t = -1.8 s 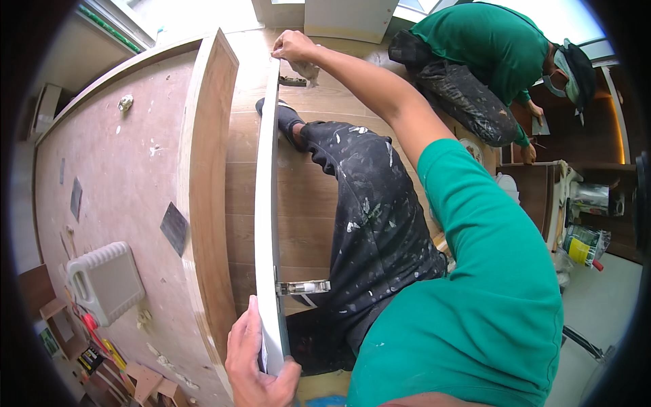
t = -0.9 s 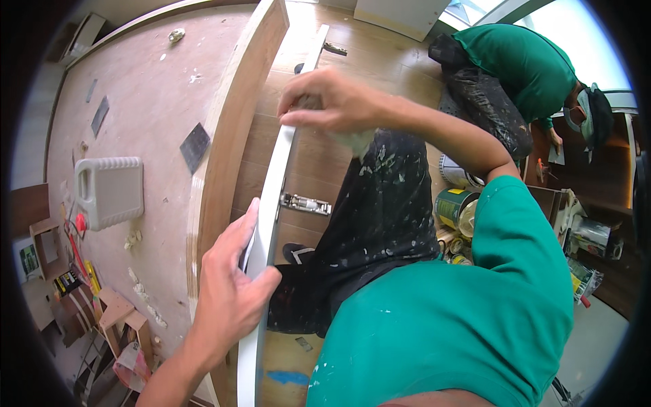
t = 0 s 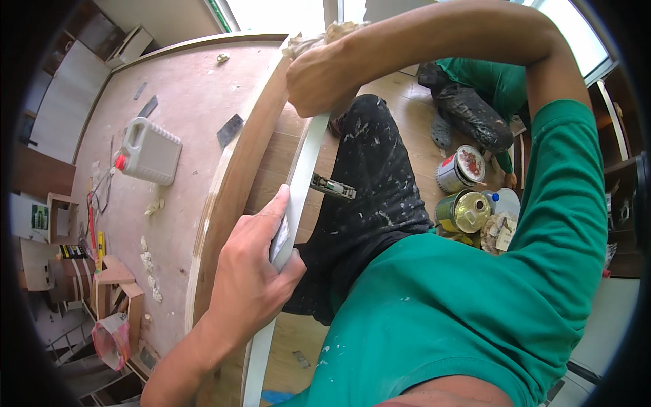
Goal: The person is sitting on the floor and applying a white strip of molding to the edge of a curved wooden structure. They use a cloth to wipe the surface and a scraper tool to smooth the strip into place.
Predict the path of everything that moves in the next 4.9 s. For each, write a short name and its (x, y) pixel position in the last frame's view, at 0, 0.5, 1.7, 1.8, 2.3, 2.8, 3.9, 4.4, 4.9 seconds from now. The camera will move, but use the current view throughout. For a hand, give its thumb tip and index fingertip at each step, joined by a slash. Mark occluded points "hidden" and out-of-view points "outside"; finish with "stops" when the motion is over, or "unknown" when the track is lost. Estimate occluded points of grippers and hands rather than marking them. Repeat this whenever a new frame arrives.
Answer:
white cabinet door with hinges: (302, 177) (262, 183) (301, 156) (302, 158) (303, 165) (304, 169) (315, 186) (317, 175) (318, 173)
crumpled beige cloth: (320, 41) (265, 12) (312, 81) (313, 84) (316, 98) (344, 112) (338, 195) (339, 163) (337, 159)
small gray scraper: (279, 242) hidden (279, 217) (280, 217) (285, 223) (287, 224) (303, 226) stops
left hand: (286, 255)/(278, 189) (240, 296)/(226, 265) (285, 219)/(281, 197) (286, 218)/(282, 196) (291, 223)/(287, 202) (293, 224)/(286, 204) (310, 228)/(304, 208) (305, 226)/(299, 207) (304, 227)/(299, 208)
right hand: (335, 103)/(335, 88) (314, 82)/(296, 59) (325, 118)/(318, 109) (326, 119)/(318, 111) (323, 129)/(316, 122) (310, 106)/(314, 96) (318, 181)/(317, 174) (319, 155)/(319, 152) (317, 153)/(318, 151)

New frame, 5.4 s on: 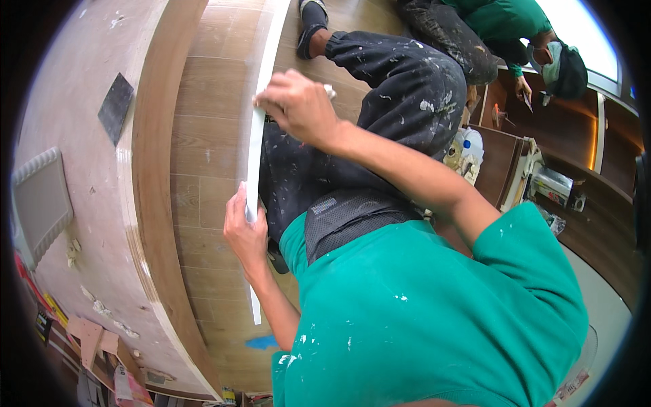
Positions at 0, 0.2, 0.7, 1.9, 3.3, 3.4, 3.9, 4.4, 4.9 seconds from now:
white cabinet door with hinges: (256, 122) (258, 117) (253, 116) (242, 137) (245, 124) (244, 116) (246, 115) (246, 123) (245, 118)
crumpled beige cloth: (299, 110) (299, 109) (291, 92) (286, 147) (290, 140) (285, 124) (288, 125) (295, 146) (292, 113)
small gray scraper: (249, 212) (250, 210) (246, 211) (237, 211) stops
right hand: (261, 102)/(263, 99) (264, 98)/(266, 95) (262, 88)/(263, 87) (255, 129)/(253, 126) (259, 108)/(258, 107) (259, 93)/(258, 91) (260, 100)/(259, 98) (261, 112)/(262, 112) (260, 75)/(262, 76)

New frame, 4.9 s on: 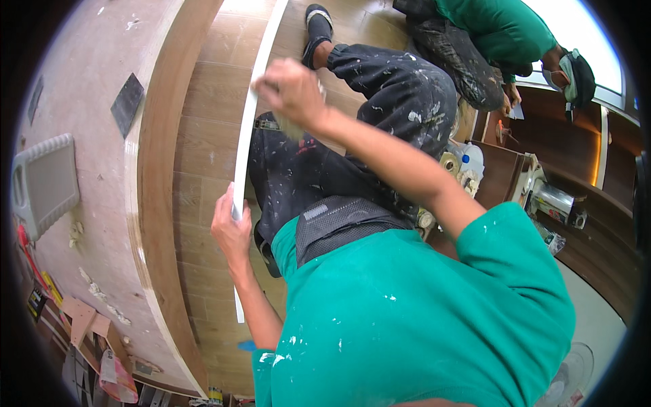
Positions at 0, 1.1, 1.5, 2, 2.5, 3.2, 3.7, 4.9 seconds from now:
white cabinet door with hinges: (246, 124) (248, 142) (246, 141) (248, 141) (248, 144) (252, 137) (249, 140) (252, 122)
crumpled beige cloth: (289, 122) (289, 136) (287, 135) (282, 148) (285, 153) (288, 125) (285, 144) (296, 137)
right hand: (260, 84)/(263, 85) (251, 133)/(252, 129) (249, 128)/(252, 123) (249, 135)/(251, 132) (250, 149)/(252, 146) (254, 117)/(257, 116) (248, 142)/(249, 140) (256, 160)/(248, 155)

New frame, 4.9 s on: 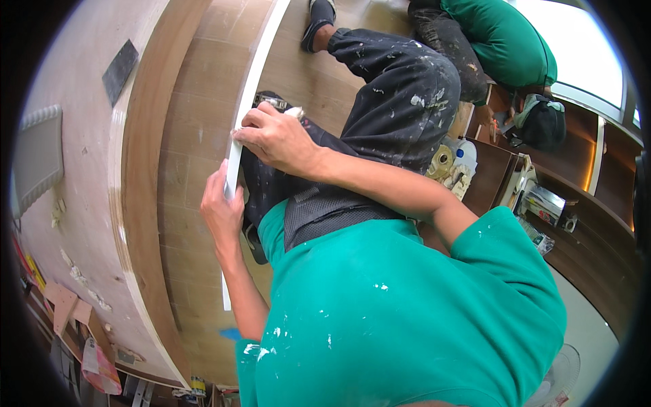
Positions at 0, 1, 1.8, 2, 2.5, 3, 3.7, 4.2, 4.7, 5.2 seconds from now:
white cabinet door with hinges: (246, 100) (232, 103) (242, 113) (240, 110) (233, 82) (230, 90) (226, 111) (257, 93) (241, 87) (239, 88)
crumpled beige cloth: (291, 115) (297, 26) outside outside (272, 190) hidden hidden hidden (425, 119) (275, 92)
small gray scraper: (228, 191) (215, 190) (224, 199) (222, 197) (206, 167) (201, 175) (208, 198) (236, 176) (216, 175) (198, 175)
left hand: (236, 185)/(225, 160) (222, 185)/(213, 162) (230, 197)/(220, 172) (229, 192)/(219, 168) (215, 167)/(207, 153) (215, 173)/(205, 155) (220, 191)/(212, 173) (240, 176)/(231, 154) (233, 157)/(220, 139) (227, 181)/(201, 170)
right hand: (248, 137)/(240, 131) outside outside outside (232, 164)/(215, 164) (372, 126)/(369, 121) (364, 186)/(366, 182) (371, 190)/(377, 184) (417, 102)/(426, 81) (238, 137)/(214, 123)

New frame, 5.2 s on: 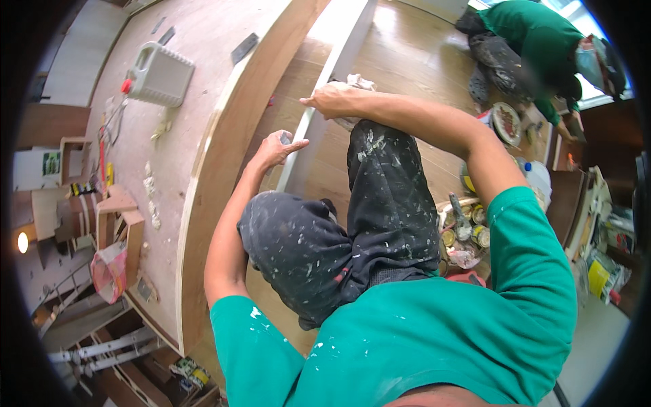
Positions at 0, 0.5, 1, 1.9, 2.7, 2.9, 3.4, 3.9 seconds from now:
white cabinet door with hinges: (328, 79) (313, 82) (320, 76) (323, 80) (324, 79) (325, 79) stops
crumpled beige cloth: (354, 86) (338, 109) (347, 106) (372, 109) (318, 132) (325, 156) (325, 145) (327, 124)
small gray scraper: (286, 138) (217, 186) (274, 178) (287, 174) (289, 178) (288, 182) stops
left hand: (306, 146)/(290, 141) (239, 188)/(221, 193) (289, 178)/(275, 170) (294, 172)/(286, 170) (295, 176)/(288, 175) stops
right hand: (323, 115)/(307, 102) (303, 105)/(305, 100) (317, 104)/(311, 87) (383, 92)/(373, 82) (313, 137)/(310, 129) (305, 149)/(305, 142) (306, 142)/(306, 134) (315, 121)/(312, 121)

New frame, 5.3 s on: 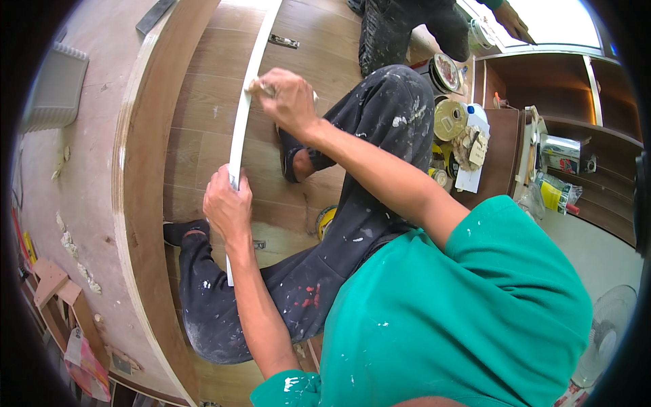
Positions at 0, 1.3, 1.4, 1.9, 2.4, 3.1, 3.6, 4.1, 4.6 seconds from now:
crumpled beige cloth: (267, 90) (269, 76) (268, 87) (267, 82) (269, 77) (274, 70) (270, 146) (269, 112) (271, 89)
right hand: (258, 86)/(255, 86) (257, 82)/(256, 83) (256, 87)/(254, 87) (260, 78)/(255, 79) (251, 82)/(249, 80) (253, 68)/(251, 65) (240, 153)/(231, 151) (243, 112)/(239, 110) (246, 88)/(243, 87)

